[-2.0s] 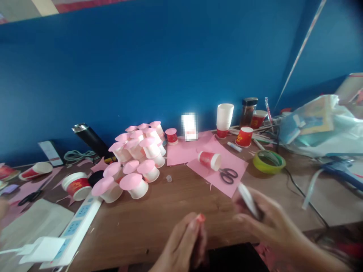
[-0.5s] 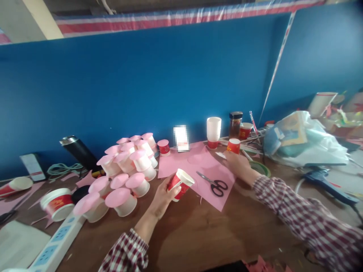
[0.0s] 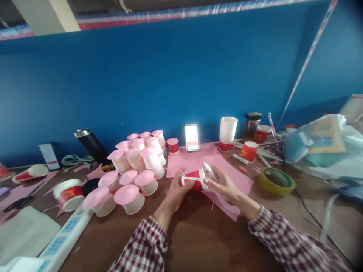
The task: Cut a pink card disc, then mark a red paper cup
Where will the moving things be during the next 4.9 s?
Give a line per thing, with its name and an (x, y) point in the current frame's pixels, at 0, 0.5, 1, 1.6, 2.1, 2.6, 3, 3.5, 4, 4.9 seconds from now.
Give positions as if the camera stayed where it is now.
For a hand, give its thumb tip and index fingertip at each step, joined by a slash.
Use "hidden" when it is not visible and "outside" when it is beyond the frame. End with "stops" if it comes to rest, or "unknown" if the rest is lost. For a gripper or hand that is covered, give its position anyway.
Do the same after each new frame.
white marker with orange end: (209, 171) (205, 185) (207, 171) (221, 186) (220, 188) (222, 189) (221, 189) (222, 188) (222, 188) (215, 193)
left hand: (193, 178)/(190, 168) (188, 174)/(198, 176) (181, 171)/(192, 175) (181, 172)/(188, 173) (180, 172)/(189, 175) (182, 172)/(189, 174) (180, 171)/(191, 174) stops
right hand: (205, 178)/(202, 166) (200, 193)/(201, 180) (211, 182)/(207, 176) (215, 187)/(210, 182) (212, 189)/(208, 186) (212, 190)/(209, 186) (213, 187)/(208, 187) (212, 191)/(210, 186) (213, 189)/(210, 185) (207, 193)/(202, 188)

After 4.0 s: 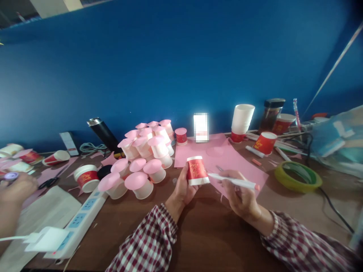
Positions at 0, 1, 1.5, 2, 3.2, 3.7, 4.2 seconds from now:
white marker with orange end: (234, 181) (225, 186) (225, 186) (224, 187) (224, 184) (228, 182) (229, 179)
right hand: (224, 181)/(220, 177) (217, 185)/(211, 180) (216, 185)/(210, 180) (215, 185)/(209, 182) (216, 183)/(210, 179) (217, 182)/(214, 177) (219, 178)/(216, 176)

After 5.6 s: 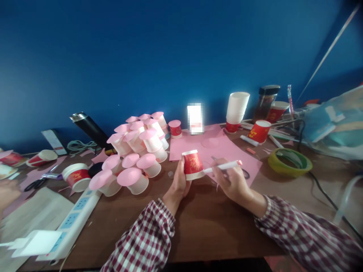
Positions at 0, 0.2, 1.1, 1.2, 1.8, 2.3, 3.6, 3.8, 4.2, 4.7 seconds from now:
white marker with orange end: (223, 167) (222, 166) (219, 176) (220, 176) (220, 175) (223, 169) (224, 180) (221, 178) (223, 175) (222, 173)
right hand: (213, 168)/(212, 171) (214, 168)/(213, 173) (213, 177)/(208, 175) (212, 177)/(208, 176) (212, 176)/(209, 178) (214, 172)/(213, 175) (212, 177)/(205, 175) (211, 178)/(203, 176) (213, 174)/(207, 172) (213, 174)/(208, 175)

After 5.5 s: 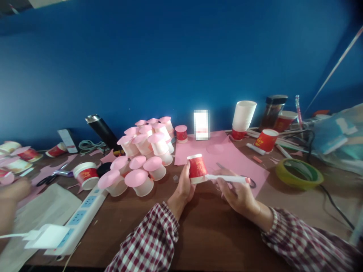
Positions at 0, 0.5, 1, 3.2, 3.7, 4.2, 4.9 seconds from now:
white marker with orange end: (229, 178) (227, 181) (227, 181) (224, 169) (222, 172) (224, 170) (224, 166)
right hand: (219, 179)/(214, 180) (217, 183)/(213, 180) (217, 182)/(212, 180) (213, 169)/(211, 172) (213, 171)/(210, 174) (214, 169)/(212, 172) (215, 166)/(214, 171)

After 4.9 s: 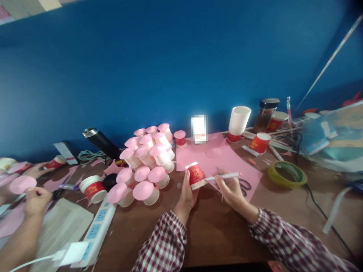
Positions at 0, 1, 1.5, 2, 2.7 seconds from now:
right hand: (216, 176)/(215, 180) (213, 174)/(214, 179) (212, 176)/(210, 178) (209, 181)/(207, 181) (212, 180)/(209, 180)

